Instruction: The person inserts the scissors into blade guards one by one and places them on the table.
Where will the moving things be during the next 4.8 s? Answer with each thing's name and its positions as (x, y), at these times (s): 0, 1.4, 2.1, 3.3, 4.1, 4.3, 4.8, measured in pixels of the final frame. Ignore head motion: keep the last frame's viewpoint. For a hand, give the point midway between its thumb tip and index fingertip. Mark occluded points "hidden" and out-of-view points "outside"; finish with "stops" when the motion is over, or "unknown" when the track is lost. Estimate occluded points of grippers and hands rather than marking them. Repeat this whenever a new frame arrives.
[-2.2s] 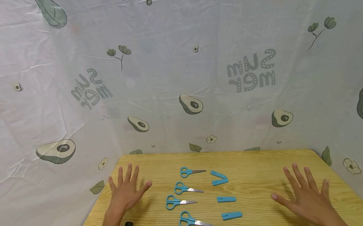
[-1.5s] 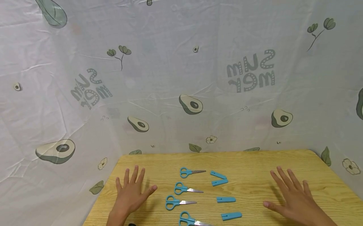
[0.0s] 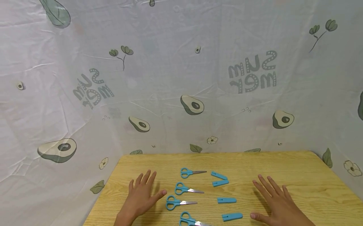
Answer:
right hand: (255, 195) (248, 191) (241, 194) (230, 212) (229, 217) (230, 217) (231, 219)

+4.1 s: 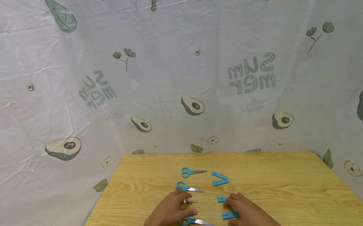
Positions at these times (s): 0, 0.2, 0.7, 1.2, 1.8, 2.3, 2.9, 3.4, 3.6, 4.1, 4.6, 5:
blue-handled scissors: (195, 221) (195, 221) (195, 221) (195, 221) (195, 221) (194, 215) (194, 210) (193, 205) (193, 201) (195, 192) (194, 184) (196, 180)
blue blade guard: (231, 215) (231, 215) (231, 215) (232, 216) (231, 215) (230, 211) (231, 209) (230, 205) (230, 203) (231, 195) (231, 187) (230, 183)
left hand: (198, 204) (198, 205) (198, 214) (196, 218) (195, 222) (194, 217) (196, 210) (194, 204) (194, 201) (195, 191) (195, 183) (196, 179)
right hand: (228, 216) (229, 216) (230, 218) (231, 218) (231, 217) (229, 212) (228, 210) (228, 206) (229, 204) (230, 195) (229, 187) (228, 182)

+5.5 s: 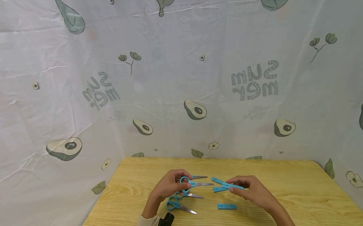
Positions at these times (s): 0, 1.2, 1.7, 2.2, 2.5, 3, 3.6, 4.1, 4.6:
blue-handled scissors: (195, 185) (200, 187) (200, 188) (202, 187) (202, 187) (203, 187) (204, 187) stops
blue blade guard: (234, 187) (228, 189) (227, 189) (225, 190) (225, 190) stops
left hand: (195, 183) (201, 185) (201, 185) (203, 186) (203, 185) (203, 185) (205, 185) stops
right hand: (232, 185) (227, 187) (225, 187) (224, 188) stops

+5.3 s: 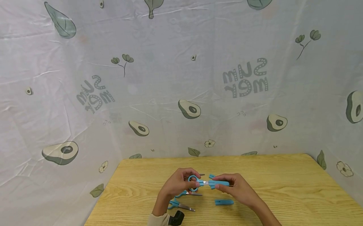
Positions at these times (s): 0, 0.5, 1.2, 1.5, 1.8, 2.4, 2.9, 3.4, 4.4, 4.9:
blue-handled scissors: (202, 183) (202, 184) (204, 184) (204, 184) (204, 184) (204, 184) (205, 185) (204, 184) (203, 177) (201, 170)
blue blade guard: (219, 183) (219, 184) (216, 184) (217, 184) (217, 184) (217, 184) (217, 185) (216, 185) (215, 179) (213, 170)
left hand: (204, 182) (204, 182) (207, 182) (207, 182) (207, 182) (208, 183) (208, 183) (207, 182) (204, 175) (202, 168)
right hand: (217, 183) (217, 183) (214, 184) (214, 184) (214, 184) (214, 184) (214, 185) (216, 184) (219, 178) (217, 169)

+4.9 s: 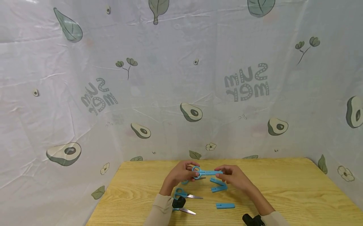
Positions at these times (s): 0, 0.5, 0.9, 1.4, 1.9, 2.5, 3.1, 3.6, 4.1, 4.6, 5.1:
blue-handled scissors: (202, 173) (203, 168) (203, 165) (202, 162) (202, 161) (202, 162) (202, 166) stops
blue blade guard: (214, 173) (214, 168) (213, 165) (212, 162) (212, 161) (212, 162) (211, 166) stops
left hand: (204, 171) (203, 166) (202, 163) (202, 160) (201, 159) (200, 161) (200, 164) (197, 165) (194, 166) (192, 170) (188, 175)
right hand: (218, 172) (219, 168) (219, 165) (218, 162) (218, 161) (218, 162) (219, 166) (221, 168) (222, 170) (226, 176) (230, 181)

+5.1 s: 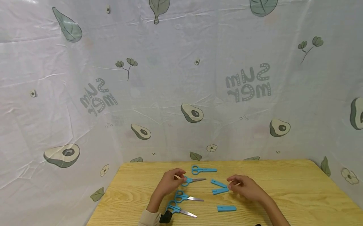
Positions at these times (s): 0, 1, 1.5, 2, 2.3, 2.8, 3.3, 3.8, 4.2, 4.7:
left hand: (189, 176) (177, 187) (172, 191) (173, 192) (174, 193) (175, 199) (176, 199) (179, 205) (182, 208) (184, 212)
right hand: (231, 184) (243, 198) (250, 200) (248, 201) (248, 202) (248, 204) (247, 206) (237, 203) (229, 204) (229, 210)

